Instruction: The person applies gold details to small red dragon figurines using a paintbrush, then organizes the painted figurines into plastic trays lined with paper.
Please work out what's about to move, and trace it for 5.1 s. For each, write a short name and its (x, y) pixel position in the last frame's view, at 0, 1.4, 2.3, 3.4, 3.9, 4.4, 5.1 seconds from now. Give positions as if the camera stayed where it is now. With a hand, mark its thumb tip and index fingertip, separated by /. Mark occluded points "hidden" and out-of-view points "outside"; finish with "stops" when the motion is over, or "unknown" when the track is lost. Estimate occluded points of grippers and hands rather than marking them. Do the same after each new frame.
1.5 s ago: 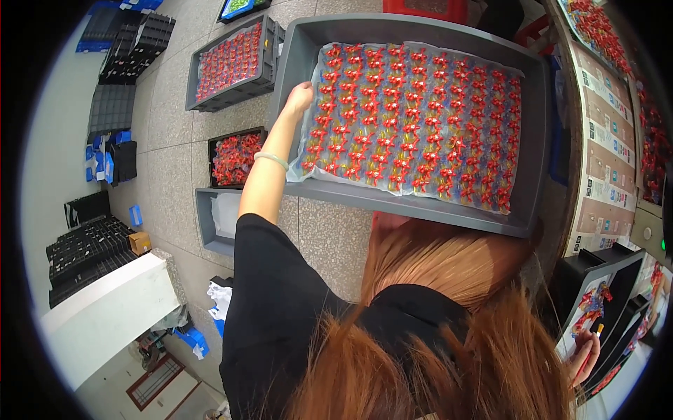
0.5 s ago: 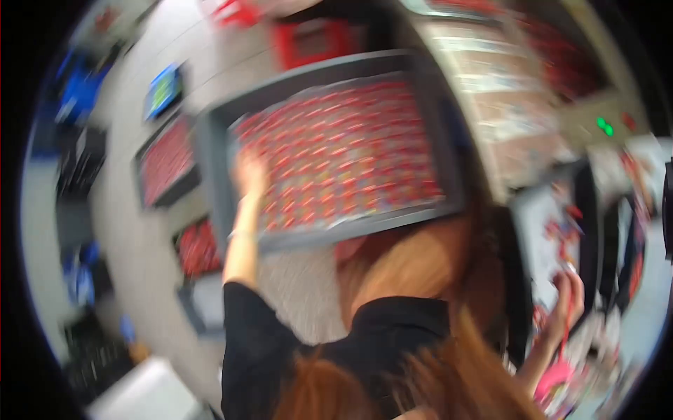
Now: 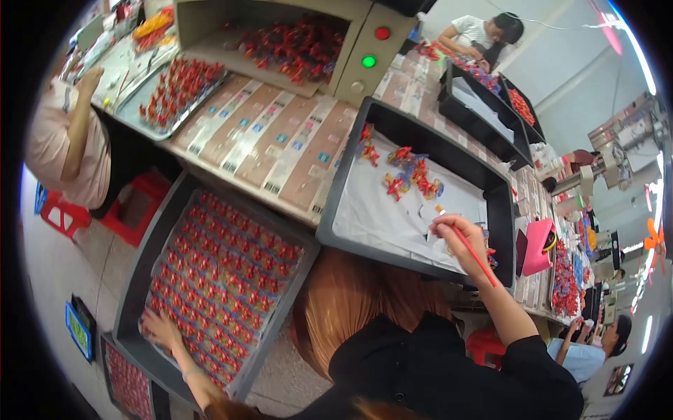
red paintbrush: (470, 250) (518, 233) (520, 243) (540, 282) (506, 248) (506, 251) hidden
left hand: (163, 313)/(147, 310) (213, 356)/(197, 347) (245, 330)/(248, 311) (273, 263)/(269, 258) (423, 324)/(421, 319) (437, 336)/(434, 336) (443, 381)/(439, 380)
right hand: (444, 228)/(438, 223) (505, 225)/(493, 218) (504, 231)/(489, 226) (543, 273)/(536, 269) (514, 271)/(522, 266) (455, 370)/(458, 371) outside

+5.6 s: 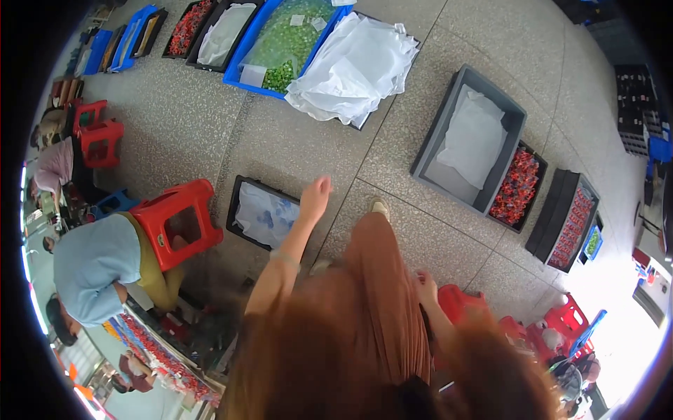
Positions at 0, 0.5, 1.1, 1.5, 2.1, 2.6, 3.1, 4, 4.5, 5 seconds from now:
white paper sheet: (352, 68) (352, 68) (335, 44) (440, 184) (474, 365) (471, 381) (461, 374) (454, 376) (453, 387) (451, 394)
white paper sheet: hidden hidden hidden (445, 52) (560, 336) (518, 371) (501, 367) (496, 341) (482, 383) (482, 383)
left hand: (327, 181)/(326, 180) (352, 106)/(363, 92) (346, 90)/(343, 88) (404, 179)/(408, 167) (518, 332)/(521, 321) (496, 383)/(504, 378) (487, 360)/(489, 362) (491, 333)/(484, 341) (452, 392)/(454, 396) (455, 398)/(456, 398)
right hand: (418, 277)/(420, 273) (422, 287)/(422, 287) (383, 142)/(399, 132) (466, 238)/(472, 221) (468, 403)/(473, 395) (449, 393)/(449, 387) (442, 387)/(430, 398) (431, 394)/(430, 393) (433, 390)/(430, 397) (434, 399)/(426, 401)

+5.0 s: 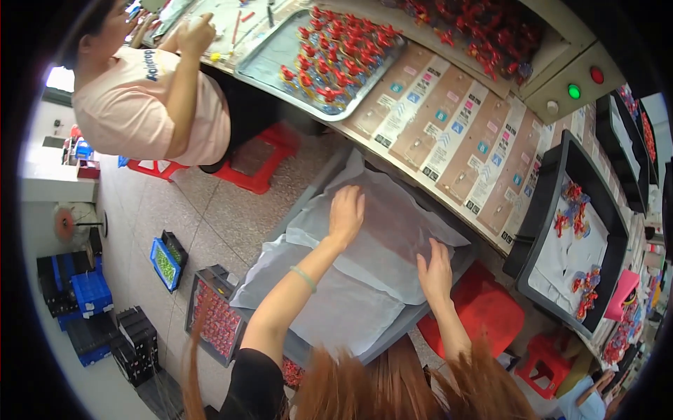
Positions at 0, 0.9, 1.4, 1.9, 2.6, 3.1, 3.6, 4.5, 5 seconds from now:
bunch of red dragon figurines: (321, 82) (333, 76) (336, 72) (329, 67) (380, 255) (374, 240) (383, 224) hidden hidden
left hand: (363, 199)/(357, 184) (331, 89)/(330, 51) (339, 80)/(334, 56) (326, 71)/(324, 56) (374, 264)/(377, 239) (359, 236)/(358, 227) (355, 216)/(358, 200) (347, 212)/(341, 200) (349, 212)/(344, 199)
right hand: (420, 256)/(435, 238) (338, 98)/(350, 54) (343, 88)/(350, 59) (327, 86)/(330, 63) (381, 273)/(387, 255) (390, 237)/(390, 226) (382, 227)/(389, 216) (390, 232)/(393, 229) (382, 226)/(390, 219)

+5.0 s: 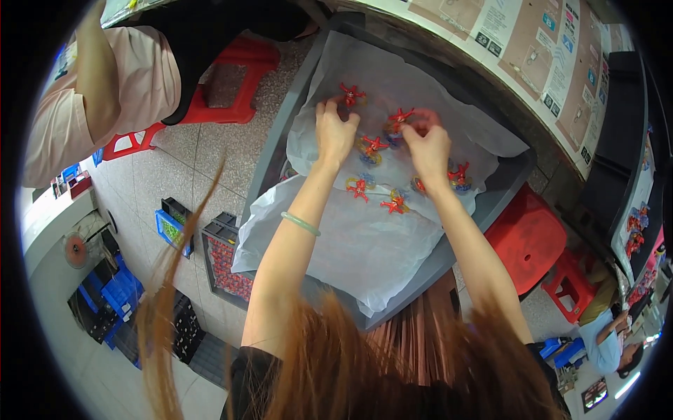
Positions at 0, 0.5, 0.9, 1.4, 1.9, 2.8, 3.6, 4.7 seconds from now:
red dragon figurine: (349, 98) (355, 82) (351, 55) (358, 60) stops
red dragon figurine: (421, 124) (409, 88) (375, 61) (377, 68) stops
red dragon figurine: (371, 148) (371, 148) (371, 148) (376, 148) (361, 140) (363, 123) (376, 115) (393, 78)
red dragon figurine: (397, 123) (397, 123) (397, 123) (395, 132) (397, 129) (411, 126) (424, 107) (422, 94)
red dragon figurine: (459, 176) (459, 176) (459, 176) (459, 176) (459, 176) (459, 176) hidden (442, 168)
left hand: (353, 115)/(343, 101) (356, 102)/(345, 82) (357, 70)/(353, 53) (373, 155)/(368, 140) (358, 147)/(357, 132) (359, 136)/(359, 121) (377, 130)/(375, 117) (422, 185)/(425, 177)
right hand: (403, 129)/(411, 118) (408, 105)/(412, 91) (376, 83)/(374, 75) (397, 141)/(399, 129) (386, 142)/(390, 126) (406, 136)/(408, 129) (422, 115)/(423, 106) (446, 172)/(447, 162)

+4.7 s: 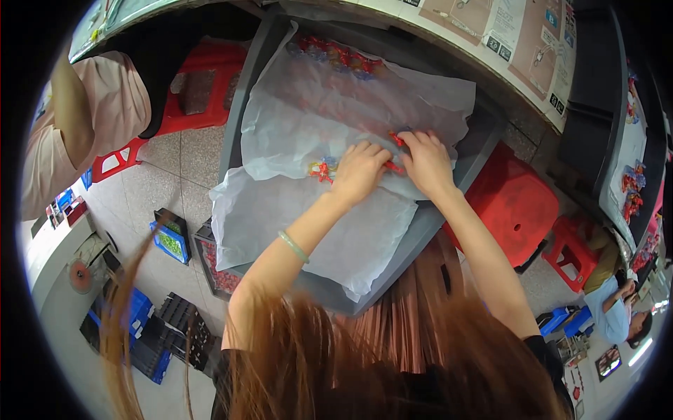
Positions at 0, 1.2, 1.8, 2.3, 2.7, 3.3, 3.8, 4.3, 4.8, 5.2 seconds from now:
red dragon figurine: (391, 166) (339, 100) (378, 71) stops
red dragon figurine: (400, 140) (378, 116) (406, 84) stops
red dragon figurine: (361, 182) (361, 182) (361, 182) (369, 179) (366, 123) (364, 122) (390, 128) (422, 108) (424, 95) (426, 101)
red dragon figurine: hidden hidden hidden (422, 140) (416, 135) (401, 142) (418, 131) (461, 122) (446, 104) (447, 109)
left hand: (385, 161)/(388, 152) (342, 118)/(334, 100) (381, 97)/(383, 75) (371, 177)/(369, 170) (355, 120)/(353, 123) (359, 141)/(366, 130) (383, 151)/(392, 138) (402, 126)/(411, 116) (404, 105)/(417, 95) (302, 128)/(305, 118)
right hand: (410, 144)/(410, 134) (393, 131)/(384, 118) (411, 98)/(413, 89) (417, 145)/(429, 129) (412, 139)/(421, 119) (400, 150)/(409, 145) (408, 141)/(414, 137) (447, 138)/(451, 127) (433, 119)/(433, 104) (401, 150)/(401, 132)

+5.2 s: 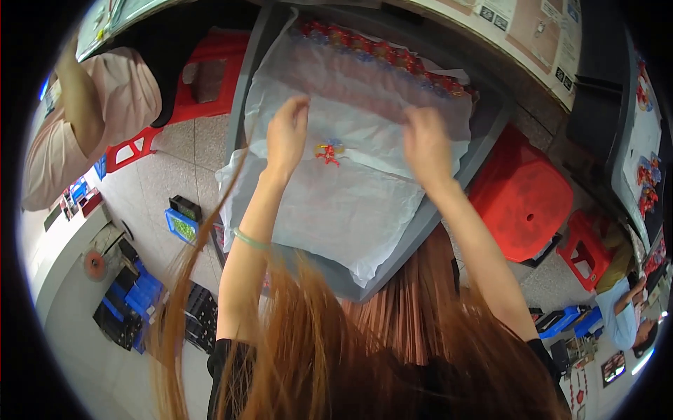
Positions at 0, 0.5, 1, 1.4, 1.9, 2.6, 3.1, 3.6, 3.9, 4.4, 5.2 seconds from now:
red dragon figurine: (329, 152) (342, 139) (429, 133) (487, 96) hidden hidden hidden hidden hidden hidden hidden
bunch of red dragon figurines: hidden hidden hidden hidden hidden hidden hidden (205, 58) (349, 135) (352, 132) (351, 139)
left hand: (306, 110)/(309, 101) (327, 142)/(329, 131) (426, 119)/(436, 137) (441, 154)/(443, 147) unknown
right hand: (407, 132)/(406, 114) (355, 137)/(358, 127) (435, 151)/(437, 139) (467, 102)/(469, 94) unknown

